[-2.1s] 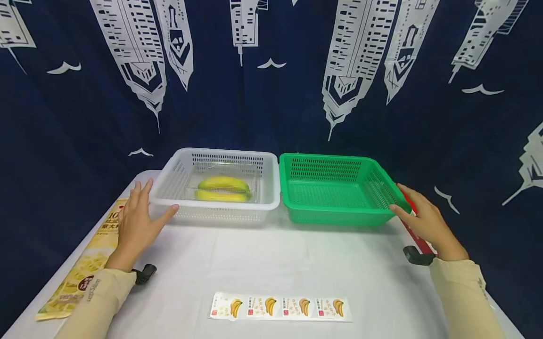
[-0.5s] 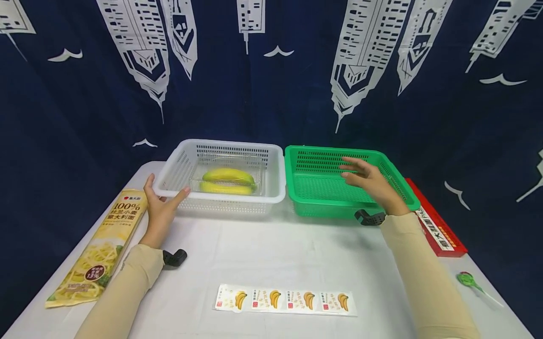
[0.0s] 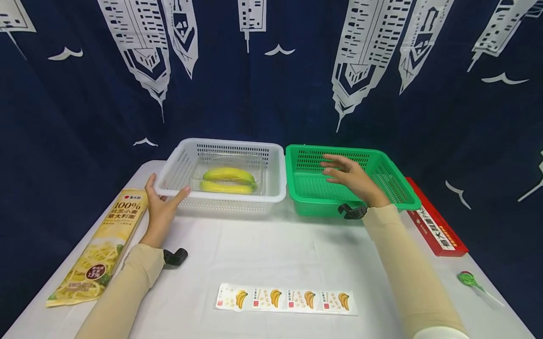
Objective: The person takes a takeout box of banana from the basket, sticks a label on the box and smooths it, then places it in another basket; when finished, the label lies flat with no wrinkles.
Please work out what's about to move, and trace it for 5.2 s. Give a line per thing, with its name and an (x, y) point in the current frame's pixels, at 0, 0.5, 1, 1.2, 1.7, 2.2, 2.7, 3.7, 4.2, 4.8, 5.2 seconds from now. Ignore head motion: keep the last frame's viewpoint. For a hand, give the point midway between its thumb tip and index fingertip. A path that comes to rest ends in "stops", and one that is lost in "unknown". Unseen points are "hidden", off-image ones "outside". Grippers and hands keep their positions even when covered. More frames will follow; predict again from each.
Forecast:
clear plastic takeout box of bananas: (229, 177) (229, 177) (229, 177) (229, 177) (229, 177) (229, 177) (228, 177) (225, 177) (224, 174) (228, 166) (234, 162)
right hand: (329, 163) (311, 162) (297, 157) (291, 159) (278, 161) (265, 163) (262, 166) (256, 168) (254, 167) (262, 159) (270, 156)

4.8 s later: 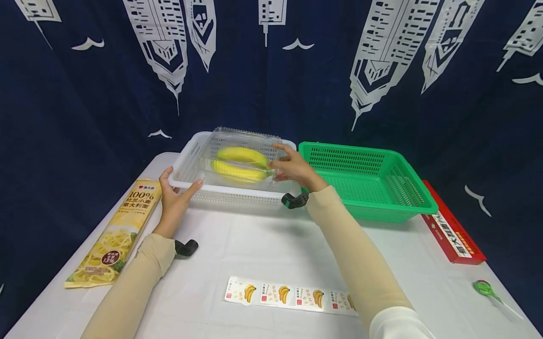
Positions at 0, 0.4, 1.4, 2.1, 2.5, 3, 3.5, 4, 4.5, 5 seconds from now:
clear plastic takeout box of bananas: (242, 161) (247, 158) (268, 177) (290, 194) (300, 208) (304, 234) (303, 241) (300, 238) stops
right hand: (276, 155) (284, 153) (316, 172) (343, 190) (355, 207) (359, 229) (351, 237) (347, 232) (345, 232) (345, 226)

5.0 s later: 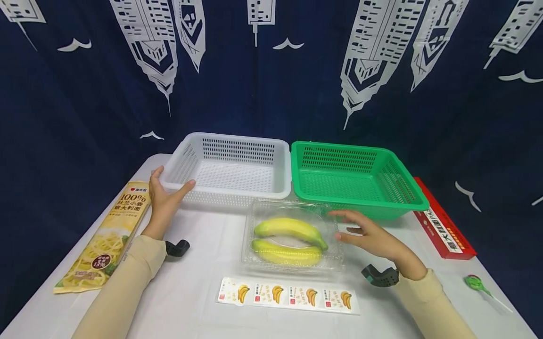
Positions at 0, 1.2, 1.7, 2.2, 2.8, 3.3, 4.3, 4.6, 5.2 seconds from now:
banana sticker label: (236, 292) (236, 292) (236, 292) (236, 293) (236, 292) (237, 292) (247, 291) stops
white backing strip of banana labels: (288, 296) (288, 296) (288, 296) (258, 297) (246, 299) (244, 298) (244, 300) (242, 300) (236, 291)
left hand: (182, 174) (234, 222) (232, 273) (233, 289) (232, 289) (225, 295) (247, 297) (244, 298) (223, 296)
right hand: (337, 224) (299, 253) (275, 295) (259, 298) (251, 299) (251, 296) (254, 300) (257, 298) (265, 297)

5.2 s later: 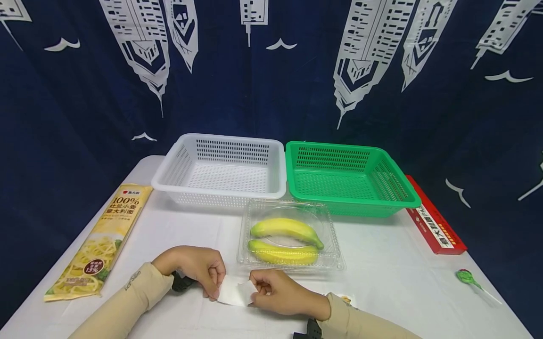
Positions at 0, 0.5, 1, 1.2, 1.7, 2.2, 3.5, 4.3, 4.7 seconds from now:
banana sticker label: (248, 291) (237, 298) (234, 295) (234, 286) (251, 266) (281, 234) (290, 222) stops
white backing strip of banana labels: (233, 292) (232, 287) (237, 282) (286, 298) stops
left hand: (220, 297) (219, 295) (227, 283) (233, 268) (242, 236) (252, 222) (259, 222) stops
right hand: (262, 297) (255, 298) (255, 297) (258, 289) (270, 264) (287, 234) (300, 216) stops

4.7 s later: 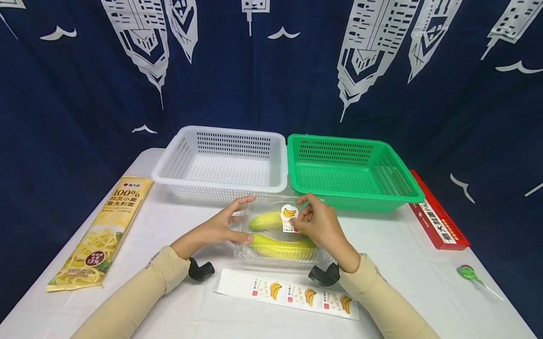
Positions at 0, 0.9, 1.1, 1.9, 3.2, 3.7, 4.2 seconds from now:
right hand: (300, 214) (294, 218) (296, 217) (358, 184) (418, 187) stops

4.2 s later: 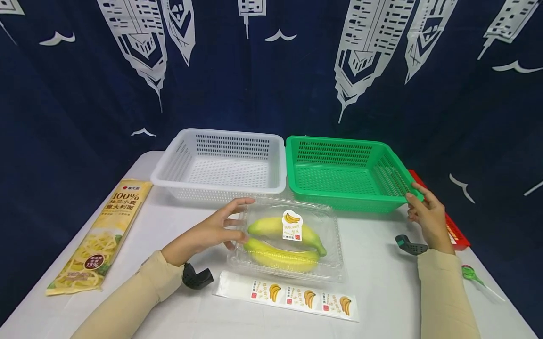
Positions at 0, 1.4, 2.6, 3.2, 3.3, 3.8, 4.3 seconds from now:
clear plastic takeout box of bananas: (287, 238) (319, 159) (340, 161) (341, 169) (341, 171) (342, 171) (347, 171)
banana sticker label: (292, 226) (315, 145) (341, 148) (344, 157) (344, 160) (347, 160) (350, 160)
left hand: (256, 219) (276, 151) (312, 147) (320, 148) (322, 149) (326, 151) (329, 160)

